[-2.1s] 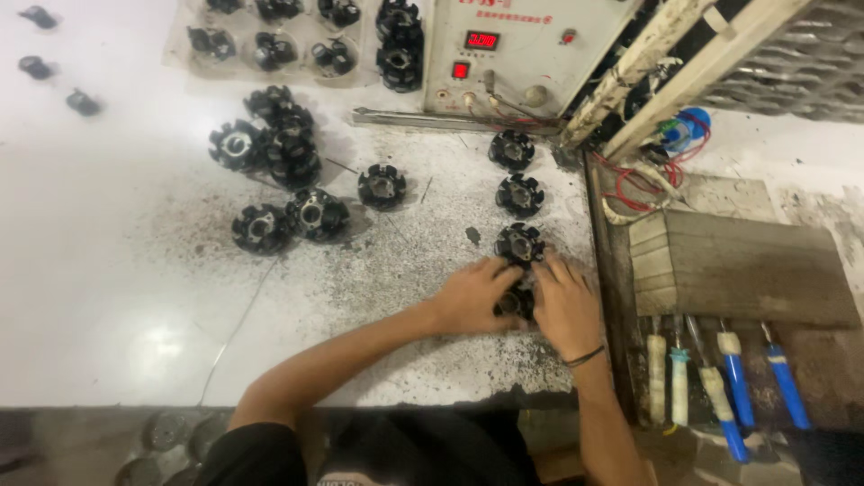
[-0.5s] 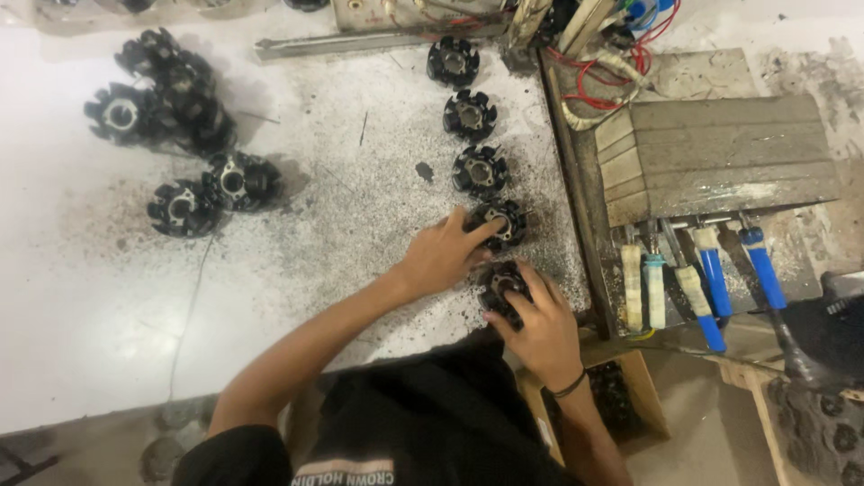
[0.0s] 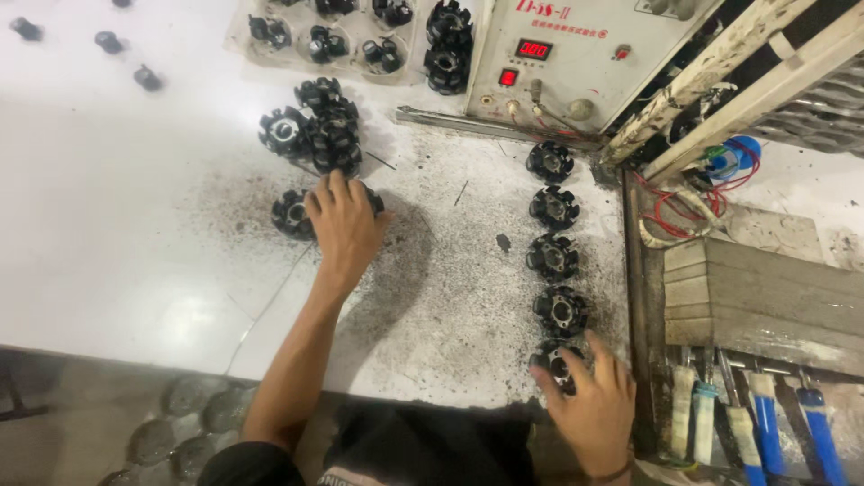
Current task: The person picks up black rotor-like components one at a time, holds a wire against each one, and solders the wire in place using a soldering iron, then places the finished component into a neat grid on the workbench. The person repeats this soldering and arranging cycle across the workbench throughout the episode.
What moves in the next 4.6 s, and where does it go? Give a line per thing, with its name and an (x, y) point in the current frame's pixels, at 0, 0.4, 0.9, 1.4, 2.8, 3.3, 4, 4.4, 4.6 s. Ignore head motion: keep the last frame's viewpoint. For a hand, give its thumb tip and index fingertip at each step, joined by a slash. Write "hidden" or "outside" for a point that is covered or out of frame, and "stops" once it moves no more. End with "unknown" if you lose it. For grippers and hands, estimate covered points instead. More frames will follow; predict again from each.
black rotor component: (354, 205) (452, 273) (473, 206) (482, 229) (497, 201) stops
black rotor component: hidden (371, 217) (440, 267) (492, 178) (504, 155) stops
black rotor component: (335, 142) (335, 142) (335, 142) (335, 142) (488, 260) (484, 249) (495, 245) stops
black rotor component: hidden hidden hidden hidden (358, 181) (360, 174) (492, 310) (494, 299) (496, 301)
black rotor component: hidden hidden hidden hidden hidden hidden (371, 196) (471, 368) (483, 365)
left hand: (390, 215)/(356, 184) (431, 287)/(448, 267) (436, 301)/(446, 267) (492, 202)/(495, 179) (483, 235)/(491, 201) (391, 184)/(362, 164) (397, 214)/(371, 192) (441, 380)/(468, 370) (468, 330)/(486, 306)
right hand: (532, 367)/(563, 350) (459, 308)/(470, 268) (478, 236)/(479, 216) (476, 258)/(491, 236) (488, 287)/(507, 253) (484, 278)/(500, 248) (477, 341)/(499, 318) (503, 339)/(499, 314) (474, 398)/(487, 366)

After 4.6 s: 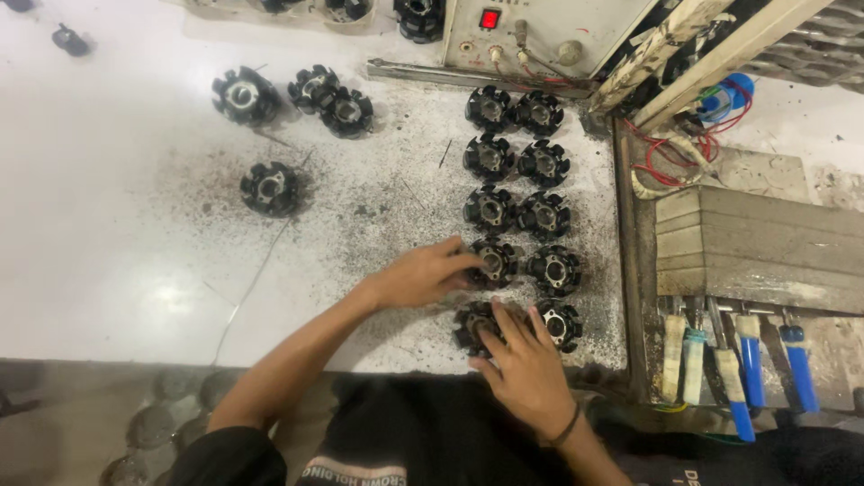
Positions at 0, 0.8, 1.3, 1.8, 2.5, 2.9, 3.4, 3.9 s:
black rotor component: (315, 89) (355, 140) (403, 143) (430, 99) stops
black rotor component: (347, 112) (376, 168) (425, 235) (428, 159) (435, 147) stops
black rotor component: (244, 96) (244, 96) (244, 96) (244, 96) (304, 116) (398, 189) (426, 205) (425, 195)
black rotor component: hidden hidden hidden hidden hidden (347, 139) (343, 132) (416, 253)
left hand: (463, 295)/(479, 268) (370, 153)/(357, 138) (407, 179)/(408, 155) (448, 120)/(437, 102) (323, 140)/(328, 101) (398, 220)/(413, 198) (373, 166)/(363, 127) (431, 279)/(419, 241)
right hand: (474, 361)/(485, 329) (363, 193)/(387, 149) (441, 257)/(436, 225) (423, 186)/(436, 167) (433, 180)/(445, 151) (442, 168)/(442, 148) (424, 234)/(439, 206) (456, 217)/(444, 190)

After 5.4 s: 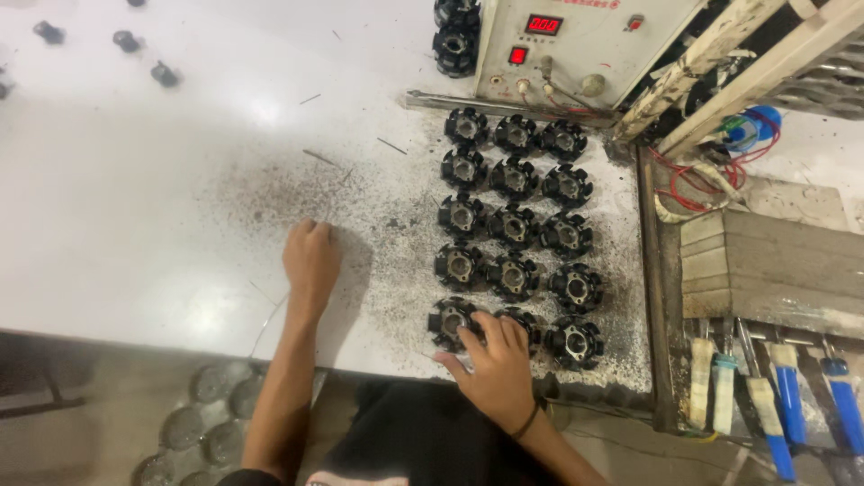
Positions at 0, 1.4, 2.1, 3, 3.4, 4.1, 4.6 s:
blue-handled soldering iron: (838, 387) (845, 408) (616, 344) (657, 429) (657, 405) (669, 370) (650, 336)
thin solder wire: (277, 308) hidden hidden (447, 363) hidden hidden (432, 370)
left hand: (329, 232)/(326, 233) (544, 416)/(569, 420) (596, 371)/(604, 372) (541, 357)/(559, 345) (544, 367)/(561, 354) (555, 285)/(570, 274) (551, 308)/(568, 297)
right hand: (436, 357)/(462, 330) (824, 421)/(847, 425) (530, 428)/(564, 396) (652, 455)/(649, 439) (643, 420)/(655, 419) (677, 382)/(676, 376) (647, 339)/(651, 342)

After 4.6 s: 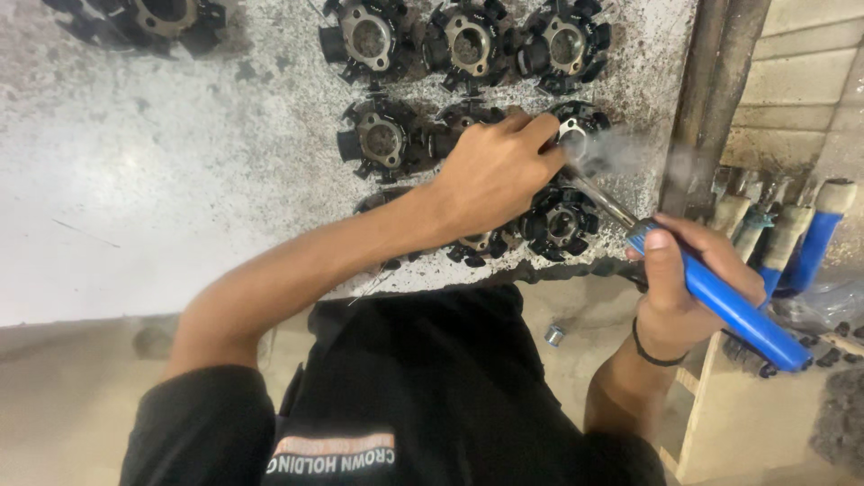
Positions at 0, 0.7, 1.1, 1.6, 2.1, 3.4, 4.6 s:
blue-handled soldering iron: (675, 259) (698, 173) (702, 140) (714, 107) (733, 30) outside outside
thin solder wire: (371, 283) (376, 221) (384, 227) (388, 234) (393, 164) hidden (330, 136)
left hand: (527, 172)/(552, 154) (524, 50)/(545, 35) (518, 78)/(531, 67) (533, 70)/(555, 46) outside unknown
right hand: (661, 232)/(665, 227) (704, 153)/(693, 141) (684, 129)/(689, 117) (685, 96)/(694, 81) (737, 5)/outside outside outside

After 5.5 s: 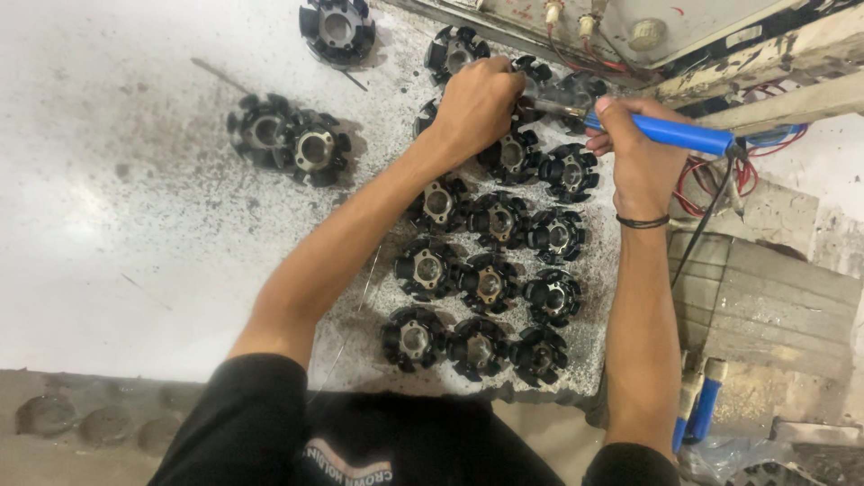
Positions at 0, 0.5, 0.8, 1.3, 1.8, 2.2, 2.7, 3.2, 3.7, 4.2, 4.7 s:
blue-handled soldering iron: (624, 124) (604, 214) (597, 226) (611, 197) (582, 304) (579, 302) (591, 284) (566, 375) (562, 372) (579, 393) (547, 444)
thin solder wire: (371, 277) (336, 315) (311, 343) (313, 346) (288, 373) (281, 376) hidden hidden hidden hidden (295, 400)
left hand: (503, 99)/(517, 90) (468, 145)/(479, 136) (475, 166)/(483, 160) (497, 164)/(503, 154) (461, 231)/(473, 223) (465, 226)/(476, 222) (473, 231)/(492, 221) (444, 287)/(458, 278) (452, 301)/(467, 287) (427, 309)/(445, 298) (441, 361)/(458, 353)
right hand: (606, 102)/(605, 109) (604, 194)/(601, 186) (591, 207)/(589, 198) (601, 180)/(600, 181) (577, 287)/(576, 276) (566, 285)/(572, 272) (571, 263)/(573, 257) (563, 358)/(565, 342) (547, 346)/(552, 340) (577, 383)/(571, 366) (542, 430)/(546, 413)

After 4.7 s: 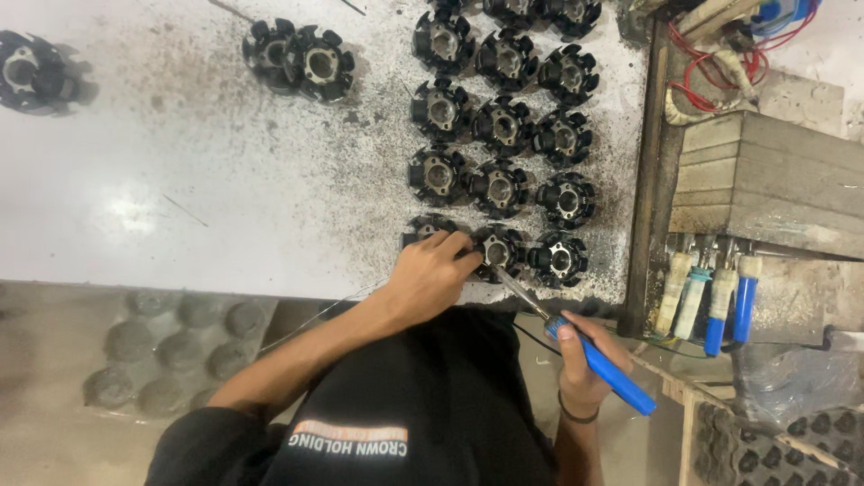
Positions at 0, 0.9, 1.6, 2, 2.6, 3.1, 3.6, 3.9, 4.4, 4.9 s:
blue-handled soldering iron: (574, 342) (576, 344) (579, 331) (569, 315) (510, 325) (547, 288) (528, 254) (522, 246) (553, 212) (533, 169)
thin solder wire: (324, 311) (321, 314) (325, 313) (280, 320) (280, 314) hidden hidden hidden hidden hidden
left hand: (460, 270)/(476, 260) (463, 271)/(476, 260) (470, 277)/(488, 259) (392, 259)/(412, 240) (397, 268)/(413, 251) (381, 265)/(392, 248) (404, 195)/(417, 185) (409, 199)/(421, 189) (413, 183)/(420, 176) (413, 133)/(419, 123)
right hand: (567, 327)/(571, 314) (559, 326)/(571, 311) (558, 305)/(565, 297) (565, 310)/(561, 291) (491, 315)/(503, 292) (531, 280)/(533, 262) (525, 253)/(527, 232) (515, 240)/(519, 221) (544, 201)/(539, 187) (532, 164)/(532, 149)

